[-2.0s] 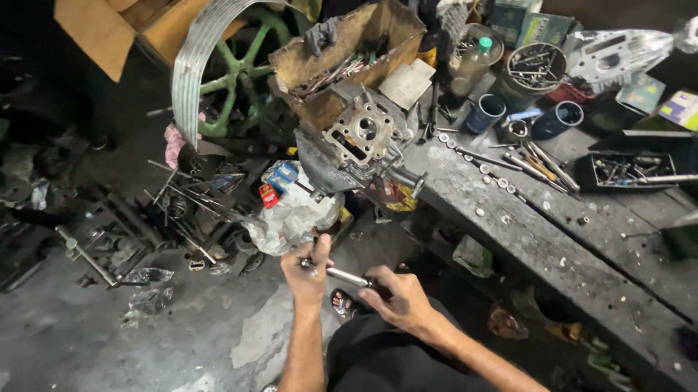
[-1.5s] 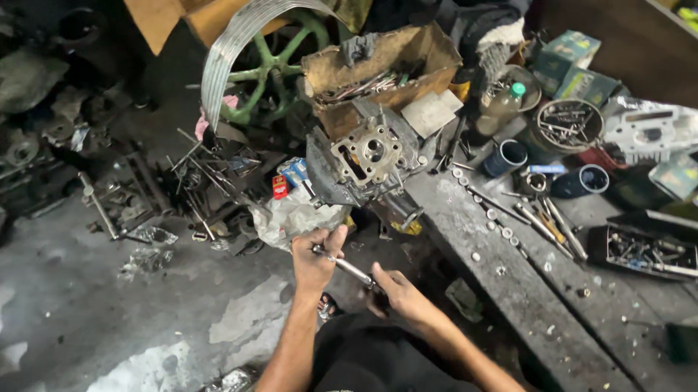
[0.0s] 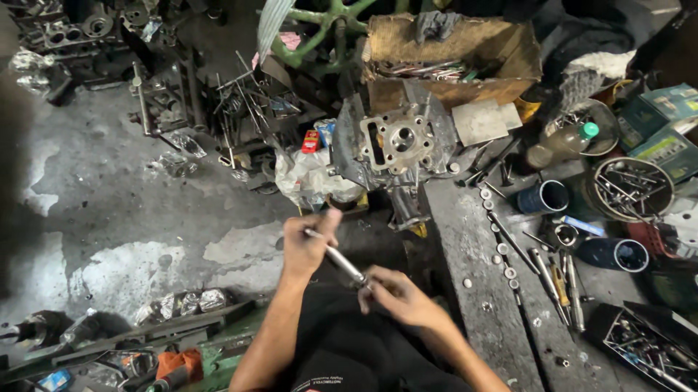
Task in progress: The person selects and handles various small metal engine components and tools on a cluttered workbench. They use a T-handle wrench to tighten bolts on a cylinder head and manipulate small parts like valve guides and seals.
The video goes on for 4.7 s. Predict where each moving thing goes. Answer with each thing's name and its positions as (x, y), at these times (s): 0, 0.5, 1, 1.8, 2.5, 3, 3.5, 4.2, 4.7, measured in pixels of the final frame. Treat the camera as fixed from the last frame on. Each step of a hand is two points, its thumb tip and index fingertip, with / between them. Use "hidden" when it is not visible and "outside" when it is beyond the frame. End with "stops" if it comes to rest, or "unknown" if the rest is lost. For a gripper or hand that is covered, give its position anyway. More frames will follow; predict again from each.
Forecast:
steel cutter holder with pilot stem: (342, 261) (373, 271) (445, 204) (410, 153) (421, 171) (412, 154) (465, 233) (345, 278) (406, 335)
thin steel T-handle crossbar: hidden hidden (439, 250) (378, 201) (409, 204) (427, 173) (520, 271) (359, 324) (408, 376)
small valve seat cutter head: (313, 233) (365, 207) (425, 176) hidden hidden hidden (444, 212) (347, 266) (408, 326)
left hand: (330, 213)/(331, 232) (371, 243)/(384, 191) (359, 172)/(365, 138) (368, 161)/(365, 121) (365, 168)/(365, 127) (364, 165)/(363, 126) (350, 154)/(358, 122) (348, 267)/(363, 260) (407, 336)/(434, 325)
right hand: (377, 290)/(358, 280) (357, 290)/(405, 201) (436, 214)/(448, 192) (431, 180)/(404, 147) (427, 195)/(423, 172) (411, 172)/(409, 143) (468, 234)/(459, 240) (337, 305)/(337, 282) (390, 364)/(386, 340)

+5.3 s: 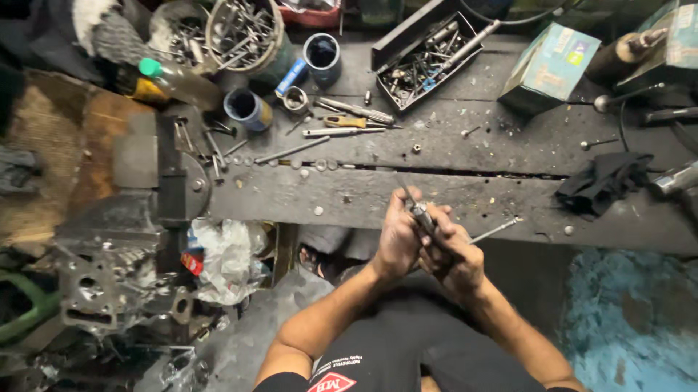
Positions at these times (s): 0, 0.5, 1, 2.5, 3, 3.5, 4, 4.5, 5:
steel cutter holder with pilot stem: (429, 223) (446, 203) (438, 192) (459, 157) (460, 151) (452, 159) (429, 159) (413, 124) (412, 82)
thin steel T-handle crossbar: (476, 238) (489, 218) (484, 200) (507, 170) (496, 175) (497, 175) (467, 168) (440, 162) (433, 168)
small valve seat cutter head: (419, 210) (434, 189) (423, 176) (440, 139) (442, 131) (434, 139) (413, 136) hidden hidden
left hand: (398, 222)/(422, 194) (437, 196)/(440, 179) (411, 177)/(431, 163) (424, 134)/(451, 125) (426, 135)/(446, 122) (421, 135)/(442, 132) (398, 133)/(422, 132) (245, 150)/(270, 140) (327, 149)/(334, 143)
right hand: (450, 231)/(431, 240) (463, 210)/(447, 220) (455, 191)/(438, 207) (476, 156)/(458, 171) (475, 153)/(457, 167) (471, 157)/(450, 171) (514, 161)/(499, 134) (419, 154)/(410, 164) (426, 122)/(423, 100)

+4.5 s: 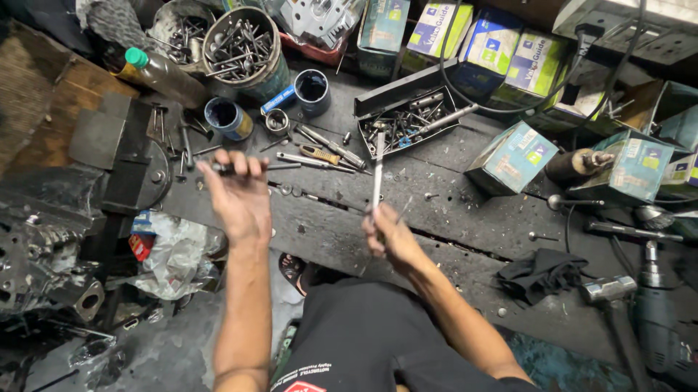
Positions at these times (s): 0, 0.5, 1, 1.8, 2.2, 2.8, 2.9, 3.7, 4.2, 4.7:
steel cutter holder with pilot stem: (377, 180) (385, 139) stops
thin steel T-handle crossbar: (395, 222) (385, 227) (436, 261) (438, 246) (416, 236) (416, 245) (416, 246) (424, 254) (423, 256) (422, 262)
second steel cutter holder with pilot stem: (311, 162) (311, 162) (311, 162) (325, 177) (311, 184) (322, 206) (328, 211) (376, 219) (383, 219) (385, 227)
small valve seat cutter head: hidden hidden hidden hidden hidden hidden hidden (347, 174) (364, 190) (382, 206)
left hand: (198, 168)/(226, 165) (290, 182)/(299, 177) (325, 165)/(324, 143) (316, 173)/(318, 162) (294, 169)/(309, 167) (328, 201)/(331, 197) (332, 204)/(338, 202) (345, 177)/(352, 158) (376, 207)/(382, 189) (359, 199)/(361, 176)
right hand: (377, 209)/(367, 216) (387, 182)/(392, 160) (454, 229)/(402, 257) (455, 218)/(415, 235) (418, 236)/(406, 228) (413, 240)/(402, 239) (412, 241)/(400, 239) (395, 236)/(393, 216) (396, 233)/(396, 213) (402, 242)/(399, 224)

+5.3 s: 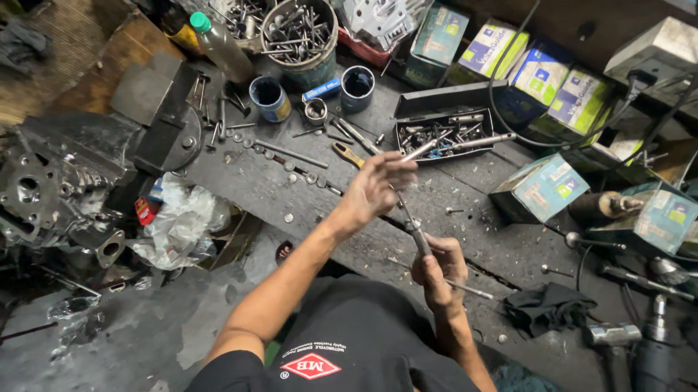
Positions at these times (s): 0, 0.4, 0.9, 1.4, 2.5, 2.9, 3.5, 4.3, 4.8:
thin steel T-handle crossbar: (442, 279) (434, 275) (434, 275) (421, 275) (252, 285) (247, 302) (266, 296) (56, 321) (68, 309)
second steel cutter holder with pilot stem: (420, 240) (409, 235) (417, 237) (399, 238) (215, 260) (207, 286) (212, 297) outside (12, 300)
small valve seat cutter head: (414, 224) (401, 221) (412, 224) (392, 221) (202, 251) (193, 280) (199, 293) outside (4, 296)
left hand: (401, 208)/(401, 153) (389, 222)/(400, 152) (393, 204)/(392, 141) (373, 236)/(386, 166) (164, 292)/(131, 227) (158, 304)/(124, 247) (182, 318)/(150, 275) outside outside
right hand: (428, 257)/(426, 238) (419, 256)/(417, 239) (423, 253)/(422, 234) (406, 254)/(402, 237) (229, 272)/(224, 260) (224, 293)/(222, 281) (247, 291)/(242, 282) (41, 306)/(52, 300) (57, 292)/(65, 284)

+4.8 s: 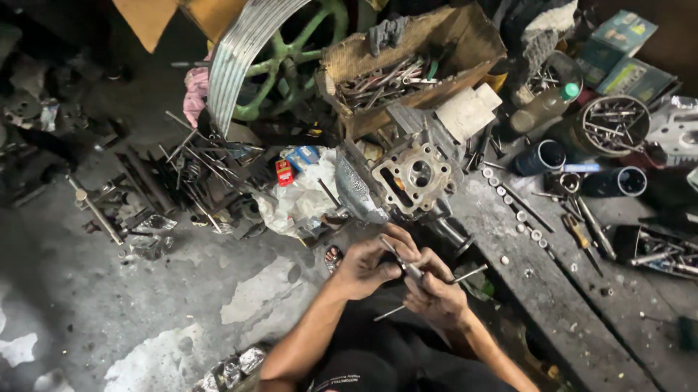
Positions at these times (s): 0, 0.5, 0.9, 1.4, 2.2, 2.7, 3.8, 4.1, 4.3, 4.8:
thin steel T-handle crossbar: (431, 293) (456, 285) (661, 246) (555, 266) (458, 208) (484, 185) (546, 245) (568, 267) (553, 261) (491, 297)
second steel cutter holder with pilot stem: (414, 272) (423, 270) (574, 251) (560, 247) (449, 179) (437, 175) (434, 177) (486, 230) (501, 243) (512, 263)
small valve seat cutter head: (405, 265) (410, 265) hidden hidden (435, 173) (424, 170) (454, 210) (463, 222) (493, 233) (511, 252)
left hand: (402, 275)/(408, 257) (427, 283)/(422, 261) (311, 280)/(322, 236) (370, 272)/(390, 223) (326, 223)/(327, 214) (358, 188)/(359, 176) (363, 191)/(370, 177) (360, 169)/(367, 164) (418, 195)/(430, 175) (522, 249)/(539, 238)
right hand: (433, 277)/(418, 268) (445, 277)/(429, 268) (654, 261)/(659, 233) (557, 259)/(546, 251) (468, 194)/(450, 180) (466, 191)/(443, 165) (483, 209)/(433, 177) (499, 248)/(500, 223) (518, 252)/(499, 255) (521, 279)/(493, 286)

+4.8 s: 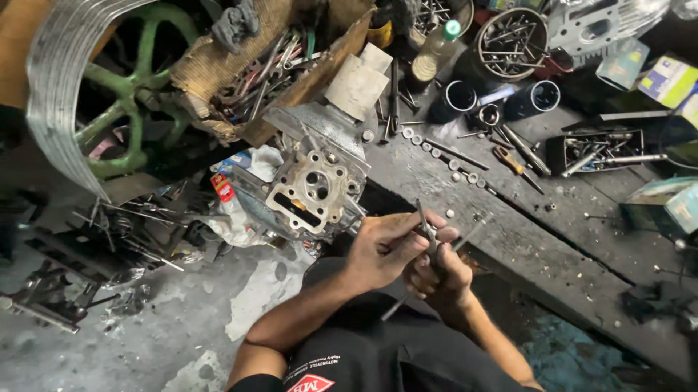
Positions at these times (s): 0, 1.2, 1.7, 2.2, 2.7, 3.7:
thin steel T-handle crossbar: (428, 273) (433, 303) (433, 332) (423, 360) (475, 353) (584, 294)
second steel cutter holder with pilot stem: (432, 242) (382, 284) (386, 334) (378, 327) (449, 309) (588, 270)
small valve seat cutter head: (429, 231) hidden (376, 331) (408, 315) (437, 300) hidden
left hand: (428, 238)/(443, 218) (367, 299)/(384, 294) (368, 355)/(404, 344) (369, 334)/(378, 331) (454, 317)/(454, 312) (599, 291)/(579, 257)
right hand: (449, 248)/(428, 260) (393, 297)/(387, 292) (398, 340)/(389, 334) (392, 344)/(395, 322) (446, 324)/(450, 320) (566, 307)/(625, 287)

